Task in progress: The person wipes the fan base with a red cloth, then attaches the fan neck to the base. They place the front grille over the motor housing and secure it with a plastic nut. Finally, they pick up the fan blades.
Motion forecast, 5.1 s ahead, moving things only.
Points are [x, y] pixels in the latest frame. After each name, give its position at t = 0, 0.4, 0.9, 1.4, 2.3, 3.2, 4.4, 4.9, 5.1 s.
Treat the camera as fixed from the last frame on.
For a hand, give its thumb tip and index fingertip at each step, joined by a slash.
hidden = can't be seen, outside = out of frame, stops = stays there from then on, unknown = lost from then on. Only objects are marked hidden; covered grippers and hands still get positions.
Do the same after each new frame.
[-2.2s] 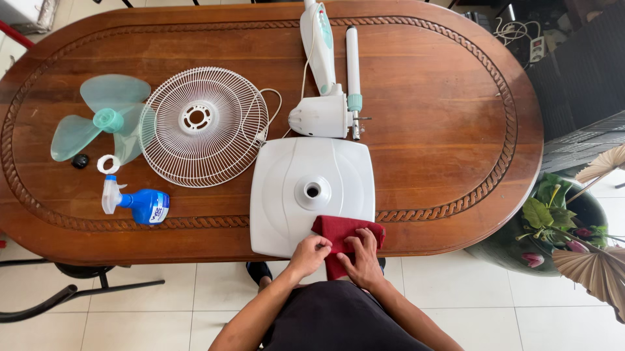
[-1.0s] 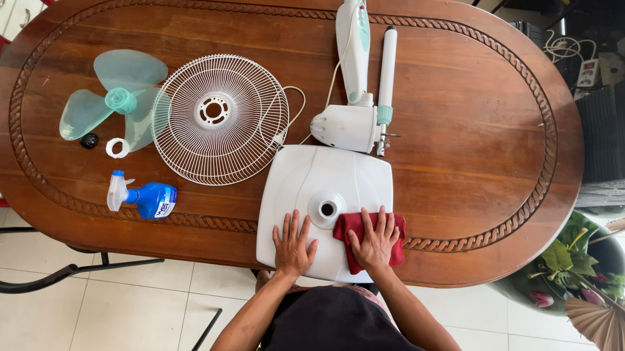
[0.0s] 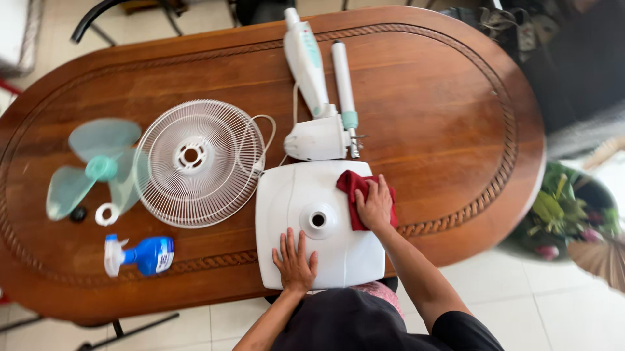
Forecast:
red cloth: [365, 199] [359, 228] [346, 238] [347, 240] [347, 237] [362, 232] [348, 217] [360, 234] [364, 228]
left hand: [316, 253]/[301, 232] [304, 255]/[294, 227] [284, 258]/[289, 231] [289, 249]/[286, 227] [292, 247]/[288, 222] [292, 248]/[288, 222] [291, 250]/[287, 225] [294, 257]/[290, 232] [296, 258]/[292, 235]
right hand: [356, 191]/[368, 178] [345, 239]/[359, 220] [319, 258]/[342, 241] [326, 252]/[344, 232] [317, 258]/[344, 241] [322, 247]/[355, 230] [382, 225]/[373, 219] [331, 244]/[354, 222] [339, 236]/[353, 215]

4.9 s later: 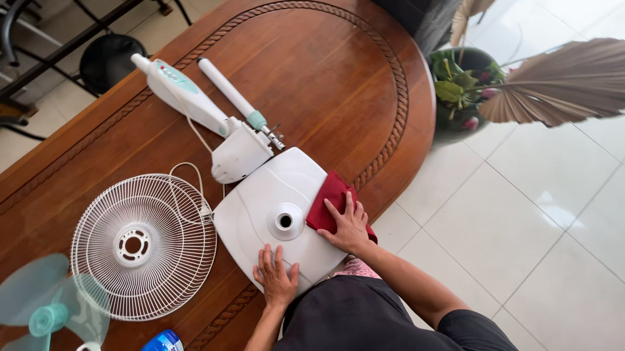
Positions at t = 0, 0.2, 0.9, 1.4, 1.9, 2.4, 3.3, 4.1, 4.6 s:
red cloth: [338, 208] [338, 201] [304, 164] [285, 197] [266, 200] [277, 239] [340, 202] [334, 193] [349, 204]
left hand: [296, 265]/[279, 247] [299, 265]/[281, 248] [312, 267]/[296, 249] [317, 266]/[299, 249] [320, 266]/[305, 249] [318, 262]/[309, 256] [292, 299]/[287, 289] [316, 274]/[280, 267] [333, 277]/[279, 272]
right hand: [320, 233]/[327, 202] [322, 222]/[322, 196] [290, 182]/[286, 169] [283, 220]/[275, 208] [264, 226]/[253, 218] [287, 269]/[271, 263] [349, 222]/[332, 205] [348, 212]/[330, 200] [365, 226]/[346, 211]

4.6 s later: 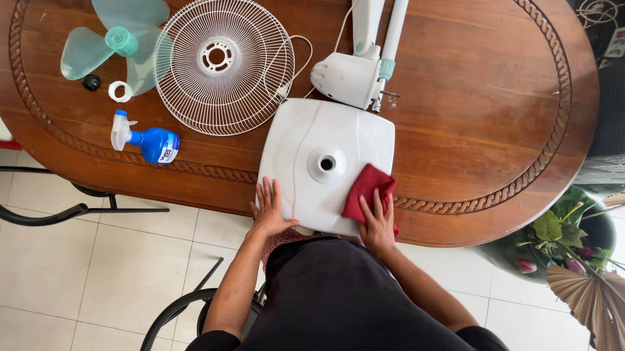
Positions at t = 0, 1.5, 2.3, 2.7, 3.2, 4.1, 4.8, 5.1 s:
red cloth: [369, 196] [266, 194] [225, 184] [215, 179] [225, 183] stops
white square fan base: [326, 167] [326, 167] [326, 167] [334, 174] [325, 175] [426, 197] [450, 177] [451, 171]
left hand: [300, 224]/[272, 179] [238, 180]/[245, 167] [209, 181]/[203, 162] [244, 189]/[238, 164] [269, 177]/[267, 180] [364, 206]/[361, 205] [385, 185]/[379, 178] [376, 194]/[371, 185]
right hand: [361, 222]/[361, 198] [298, 165]/[277, 169] [309, 189]/[311, 180] [386, 214]/[392, 213] [374, 199]/[374, 199] [481, 206]/[474, 218] [511, 182]/[500, 196] [505, 191]/[516, 199]

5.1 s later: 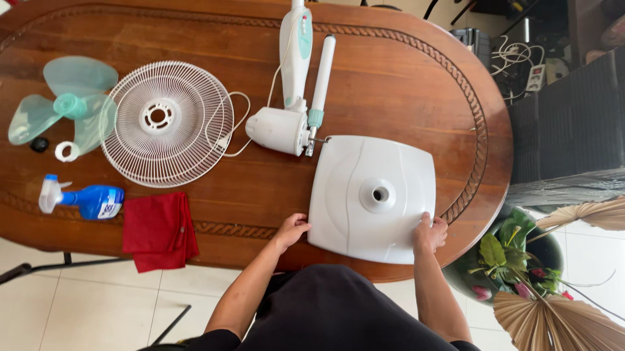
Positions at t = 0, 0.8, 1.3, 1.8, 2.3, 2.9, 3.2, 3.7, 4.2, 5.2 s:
white fan motor housing with control neck: [292, 94] [292, 94] [292, 94] [292, 94] [292, 94] [297, 89] [295, 93] [289, 103] [262, 159] [241, 183]
left hand: [310, 224]/[307, 215] [233, 237]/[235, 229] [172, 233]/[177, 226] [177, 225]/[182, 219] [175, 203]/[178, 196] [174, 214]/[177, 206] [169, 220]/[171, 212] [171, 218]/[174, 210] [183, 226]/[189, 217] [207, 236]/[207, 222]
right hand: [424, 213]/[437, 219] [354, 197]/[377, 191] [238, 225]/[251, 213] [229, 209]/[241, 199] [298, 148]/[319, 150] [315, 130]/[311, 133] [309, 127]/[307, 128] [298, 142]/[299, 145] [262, 207]/[267, 206] [262, 246]/[264, 238]

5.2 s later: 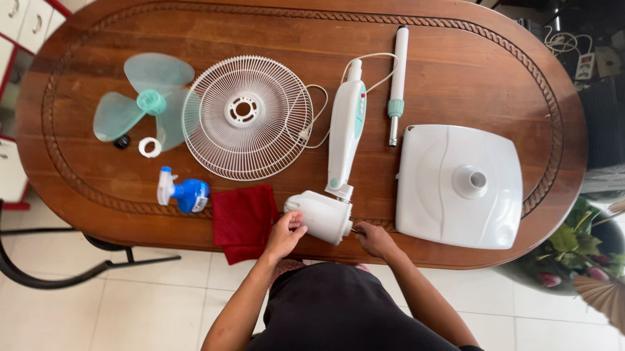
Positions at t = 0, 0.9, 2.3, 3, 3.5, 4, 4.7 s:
white fan motor housing with control neck: [338, 174] [340, 164] [312, 179] [253, 193] [254, 185] [247, 179] [242, 194]
blue spray bottle: [188, 194] [183, 190] [128, 177] stops
left hand: [305, 228]/[302, 214] [206, 196]/[165, 194] [210, 234]/[206, 224] [201, 247]/[174, 192] [196, 233]/[175, 195] [180, 221]/[167, 181] [198, 212]/[153, 191]
right hand: [358, 235]/[356, 228] [351, 240]/[357, 224] [282, 219]/[293, 235] [178, 218]/[197, 221] [182, 213]/[192, 199] [306, 191]/[323, 175] [331, 197]/[341, 171]

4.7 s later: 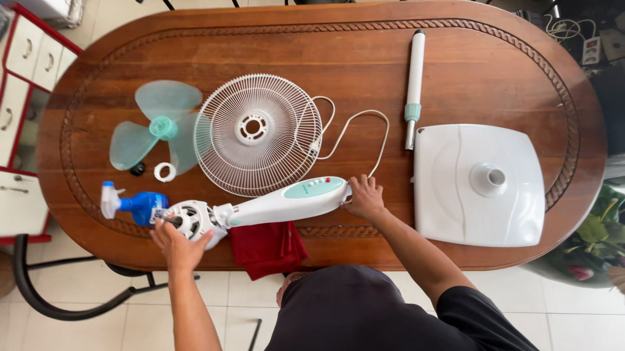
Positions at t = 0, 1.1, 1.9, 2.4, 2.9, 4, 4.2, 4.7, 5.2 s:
white fan motor housing with control neck: [255, 212] [262, 205] [261, 198] [264, 201] [265, 207] [254, 211] [249, 206] [255, 203] [255, 198]
white fan pole with teal collar: [414, 92] [414, 92] [415, 84] [413, 81] [437, 127] [521, 275] [508, 268] [519, 249] [506, 211]
left hand: [213, 234]/[168, 216] [239, 194]/[221, 168] [281, 221]/[268, 199] [292, 220]/[282, 197] [326, 220]/[325, 201] [327, 237]/[337, 196] [321, 230]/[333, 195] [325, 219]/[329, 177] [325, 215]/[329, 173]
right hand: [344, 208]/[352, 181] [345, 237]/[355, 220] [405, 119]/[418, 105] [397, 119]/[414, 92] [458, 145]/[433, 120] [485, 255]/[487, 244] [469, 253]/[475, 243] [454, 228]/[463, 216] [429, 213]/[436, 199]

